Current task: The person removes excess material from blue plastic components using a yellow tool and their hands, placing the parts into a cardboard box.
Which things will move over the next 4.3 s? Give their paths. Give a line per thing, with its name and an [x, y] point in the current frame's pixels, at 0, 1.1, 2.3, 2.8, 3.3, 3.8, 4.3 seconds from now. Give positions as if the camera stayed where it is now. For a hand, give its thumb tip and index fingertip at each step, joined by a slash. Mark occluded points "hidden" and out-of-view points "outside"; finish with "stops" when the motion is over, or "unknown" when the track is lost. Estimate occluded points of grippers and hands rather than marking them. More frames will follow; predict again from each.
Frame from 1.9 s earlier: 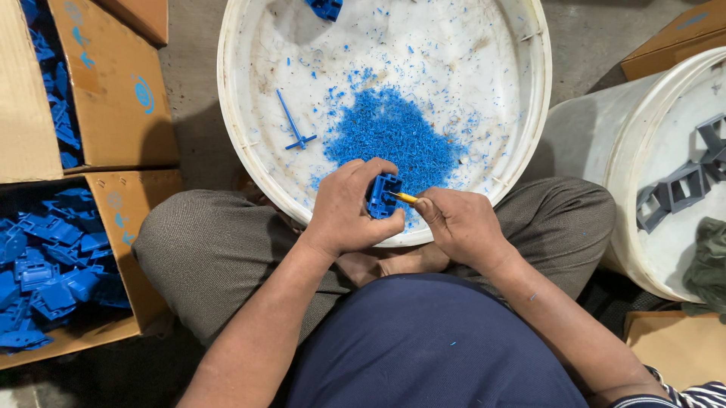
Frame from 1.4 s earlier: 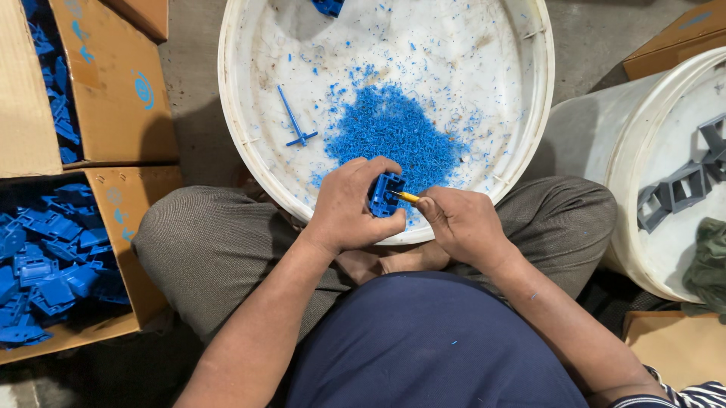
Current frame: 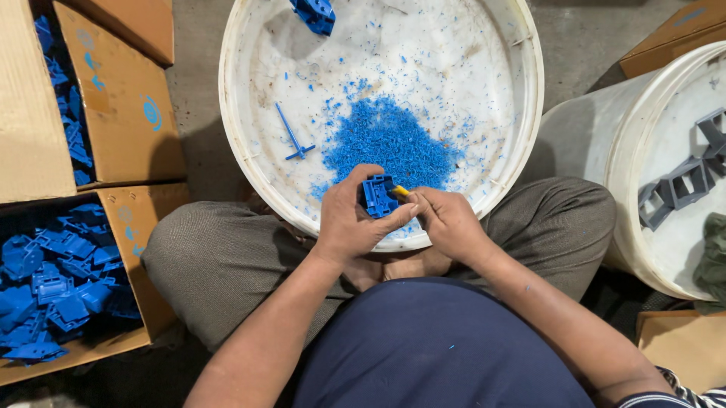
yellow utility knife: [402, 192] [397, 189] [402, 202] [395, 212] [398, 214] [395, 216] [398, 210]
left hand: [416, 209]/[384, 175] [411, 205]/[387, 174] [407, 219]/[389, 180] [397, 227]/[394, 192] [394, 230]/[393, 191] [401, 235]/[396, 195] [397, 228]/[390, 187]
right hand: [411, 196]/[409, 206] [404, 197]/[399, 209] [411, 212]/[406, 194] [403, 215]/[403, 215] [406, 223]/[407, 204] [405, 223]/[405, 208] [406, 213]/[403, 213]

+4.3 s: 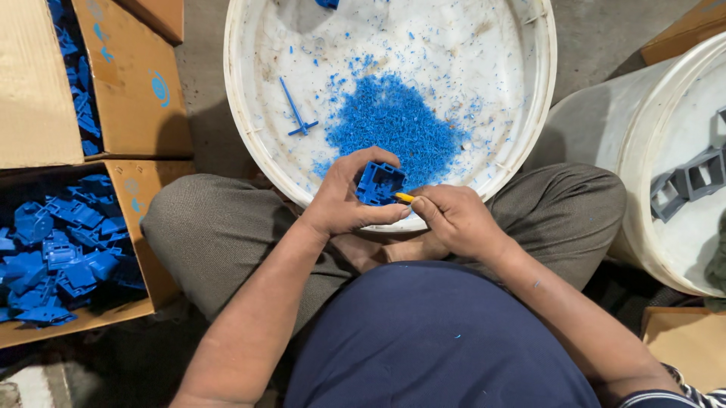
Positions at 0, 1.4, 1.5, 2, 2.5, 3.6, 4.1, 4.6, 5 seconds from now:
yellow utility knife: [405, 198] [471, 160] [476, 164] [460, 165] [438, 180] [436, 206] [435, 208] [434, 208] [443, 197]
blue plastic housing: [380, 185] [379, 210] [396, 199] [418, 194] [392, 190] [399, 212] stops
left hand: [403, 215]/[397, 173] [397, 223]/[382, 180] [412, 212]/[398, 168] [424, 220]/[396, 169] [387, 171]/[393, 157] [399, 166]/[409, 193] [402, 168]/[410, 195] [401, 168]/[407, 195] [394, 160]/[407, 185]
right hand: [413, 201]/[410, 201] [475, 170]/[453, 178] [470, 176]/[453, 176] [441, 181]/[432, 180] [439, 189]/[422, 182] [408, 219]/[436, 212] [407, 218]/[438, 212] [408, 217]/[437, 216] [413, 214]/[432, 206]

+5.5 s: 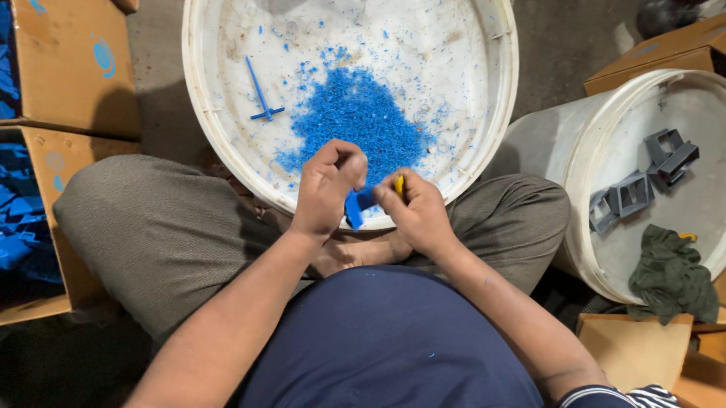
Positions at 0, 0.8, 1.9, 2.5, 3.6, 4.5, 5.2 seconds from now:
yellow utility knife: [399, 185] [392, 201] [449, 176] [427, 173] [429, 172] [393, 184] [398, 179]
blue plastic housing: outside outside outside outside [337, 168] [368, 193] [379, 186]
left hand: [359, 154]/[363, 159] [356, 136]/[352, 164] outside outside [331, 158]/[333, 138] [364, 143]/[369, 148] [377, 142]/[373, 141]
right hand: [376, 192]/[384, 192] [363, 216]/[394, 203] [441, 165]/[438, 139] [429, 184]/[423, 161] [433, 180]/[425, 164] [355, 225]/[384, 176] [363, 217]/[396, 183]

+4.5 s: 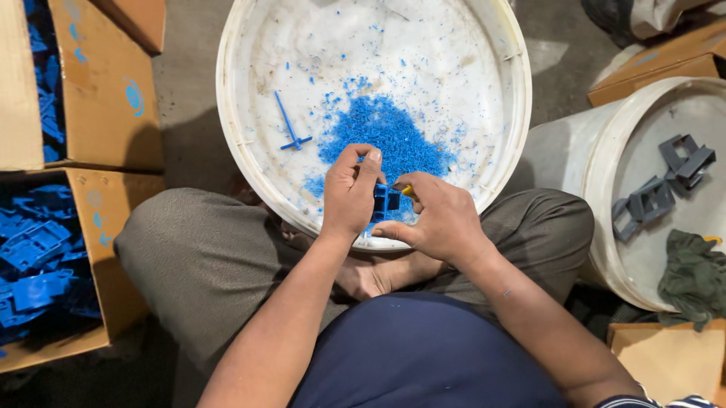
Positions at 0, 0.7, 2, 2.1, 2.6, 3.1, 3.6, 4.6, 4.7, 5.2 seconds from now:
yellow utility knife: [407, 190] [411, 185] [400, 205] [401, 205] [424, 178] [413, 167] [414, 170] [414, 169] [414, 171] [406, 183]
blue plastic housing: [383, 201] [395, 192] [384, 193] [384, 191] [396, 175] [387, 171] [390, 174] [393, 165] stops
left hand: [377, 153]/[381, 158] [388, 151]/[383, 150] [384, 147]/[379, 153] [384, 148]/[379, 154] [380, 139]/[386, 146] [374, 141]/[383, 153] [381, 142]/[383, 161] [377, 136]/[380, 165] stops
right hand: [373, 233]/[398, 183] [380, 224]/[409, 189] [371, 218]/[407, 212] [372, 219]/[409, 213] [401, 187]/[409, 189] [384, 194]/[416, 174] [384, 195]/[416, 179] [387, 189]/[418, 174] [387, 189]/[417, 174] [386, 188]/[413, 191]

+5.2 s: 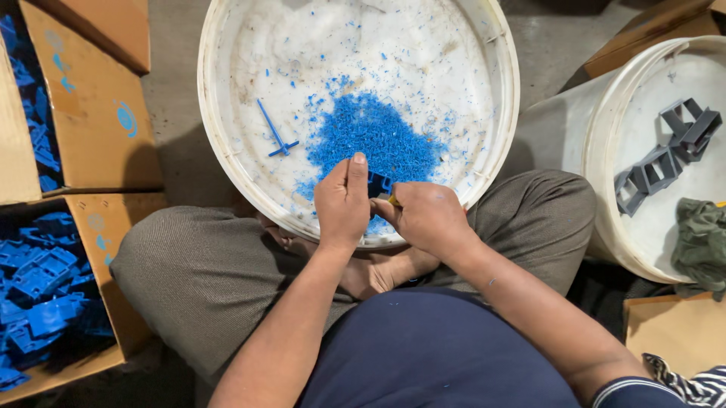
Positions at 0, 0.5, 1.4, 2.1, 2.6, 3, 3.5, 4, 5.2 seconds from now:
blue plastic housing: [378, 186] [372, 185] [371, 185] [368, 202] [367, 203] [370, 199] stops
left hand: [359, 157]/[362, 187] [366, 174]/[360, 174] [368, 175]/[366, 172] [370, 172]/[369, 187] [370, 169]/[367, 183] [371, 166]/[369, 182] [369, 162]/[366, 181] stops
right hand: [374, 207]/[402, 206] [369, 207]/[398, 198] [378, 208]/[402, 200] [370, 237]/[395, 196] [364, 238]/[394, 196] [362, 233]/[398, 201] [363, 226]/[391, 204] stops

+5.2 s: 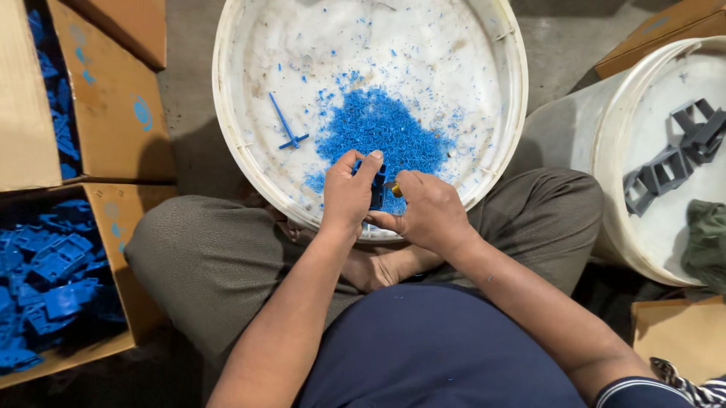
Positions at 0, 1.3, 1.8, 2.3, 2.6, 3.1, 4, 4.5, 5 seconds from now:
yellow utility knife: [396, 189] [400, 184] [399, 187] [411, 180] [416, 179] [416, 173] [399, 181] stops
blue plastic housing: [375, 187] [369, 175] [371, 174] [366, 166] [370, 168] [353, 160] [369, 175] stops
left hand: [378, 153]/[374, 173] [344, 151]/[350, 153] [348, 152]/[355, 155] [358, 149]/[351, 148] [372, 153]/[359, 151] [378, 149]/[354, 151] [370, 146]/[363, 162] stops
right hand: [369, 219]/[401, 192] [374, 202]/[405, 198] [376, 196]/[402, 198] [380, 198]/[399, 183] [389, 187]/[402, 179] [397, 179]/[403, 180] [372, 206]/[402, 189] stops

